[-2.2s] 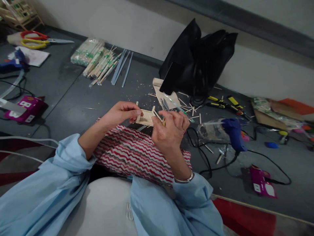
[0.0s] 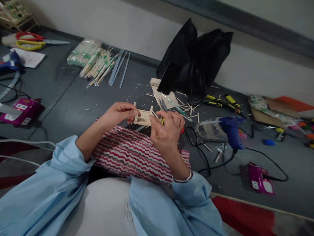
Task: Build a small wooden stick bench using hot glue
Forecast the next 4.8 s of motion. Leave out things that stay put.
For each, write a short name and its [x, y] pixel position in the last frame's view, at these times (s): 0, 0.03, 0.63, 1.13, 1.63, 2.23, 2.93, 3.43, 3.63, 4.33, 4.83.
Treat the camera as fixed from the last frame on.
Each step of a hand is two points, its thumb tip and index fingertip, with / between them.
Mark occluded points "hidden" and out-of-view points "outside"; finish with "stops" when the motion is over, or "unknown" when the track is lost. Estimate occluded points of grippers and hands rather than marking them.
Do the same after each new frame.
small wooden stick bench: [144, 117] [144, 117] [146, 115] [148, 109] [148, 108] [151, 116] [148, 119] stops
left hand: [140, 112]/[139, 116] [140, 112]/[139, 116] [137, 107]/[136, 110] [136, 104]/[139, 100] [140, 110]/[141, 95] [144, 111]/[143, 116] [146, 116]/[143, 124] [147, 117]/[142, 125] stops
right hand: [153, 122]/[148, 117] [153, 122]/[148, 117] [157, 120]/[168, 98] [154, 116]/[164, 99] [154, 117]/[163, 99] [162, 117]/[162, 102] [149, 122]/[146, 118] [149, 122]/[146, 119] [149, 122]/[145, 120] stops

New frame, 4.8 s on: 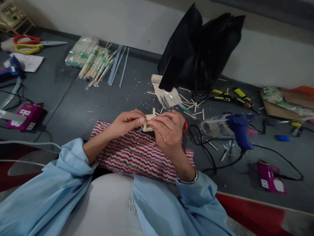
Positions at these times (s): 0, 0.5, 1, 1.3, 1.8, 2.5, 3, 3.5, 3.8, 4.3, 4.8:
small wooden stick bench: [148, 122] [155, 121] [151, 117] [151, 116] [150, 117] [151, 107] [164, 101] [156, 106] [151, 110] [147, 118] [145, 121]
left hand: [148, 120]/[143, 128] [143, 113]/[142, 121] [138, 106]/[141, 112] [138, 106]/[140, 114] [138, 108]/[138, 114] [141, 119]/[142, 115] [142, 131]/[146, 104] [139, 111]/[147, 106] [142, 110]/[147, 109] [145, 117]/[146, 115] [140, 115]/[144, 114]
right hand: [151, 123]/[144, 122] [174, 116]/[171, 106] [169, 109]/[159, 108] [168, 110]/[158, 113] [168, 110]/[159, 116] [175, 107]/[161, 105] [175, 109]/[167, 108] [167, 116]/[160, 109] [161, 117]/[155, 114] [162, 111]/[163, 102] [168, 108]/[163, 111]

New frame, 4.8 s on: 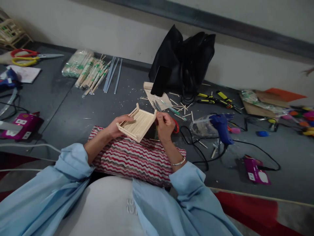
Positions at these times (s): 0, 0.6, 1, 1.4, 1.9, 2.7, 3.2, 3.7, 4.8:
small wooden stick bench: [138, 124] [136, 122] [137, 123] [135, 120] [133, 119] [136, 121] [141, 123] [143, 127] [141, 129]
left hand: [134, 119]/[137, 118] [132, 115]/[137, 118] [132, 117]/[136, 117] [130, 114]/[137, 116] [126, 114]/[136, 112] [129, 110]/[136, 115] [136, 116]/[140, 111] [135, 115]/[141, 108] [135, 120]/[143, 111]

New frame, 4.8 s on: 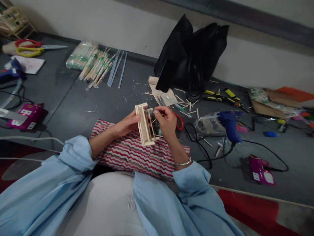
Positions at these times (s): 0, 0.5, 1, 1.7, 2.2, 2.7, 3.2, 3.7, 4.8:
small wooden stick bench: [146, 125] [139, 111] [137, 108] [140, 107] [136, 106] [149, 111] [143, 115] [141, 113] [140, 117]
left hand: [141, 114]/[149, 107] [130, 102]/[136, 96] [144, 124]/[128, 88] [147, 119]/[139, 97] [146, 123]/[134, 95] [139, 123]/[134, 92] [142, 109]/[145, 108] [143, 110]/[142, 105] [133, 113]/[138, 111]
right hand: [155, 110]/[155, 109] [165, 105]/[162, 107] [159, 114]/[156, 114] [148, 118]/[148, 120] [152, 110]/[147, 118] [159, 109]/[156, 112] [154, 109]/[152, 115] [137, 129]/[138, 115] [155, 111]/[156, 106]

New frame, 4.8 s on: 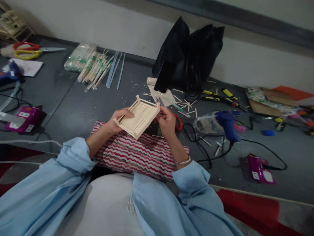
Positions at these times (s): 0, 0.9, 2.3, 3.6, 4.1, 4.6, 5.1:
small wooden stick bench: [138, 117] [131, 103] [138, 114] stops
thin wooden stick: hidden [149, 123] [147, 121] [135, 124] stops
left hand: [131, 114]/[136, 112] [125, 103]/[129, 101] [137, 108]/[138, 108] stops
right hand: [154, 111]/[154, 106] [152, 114]/[150, 112] [147, 117]/[147, 113] [137, 125]/[135, 123] [137, 124]/[136, 115] stops

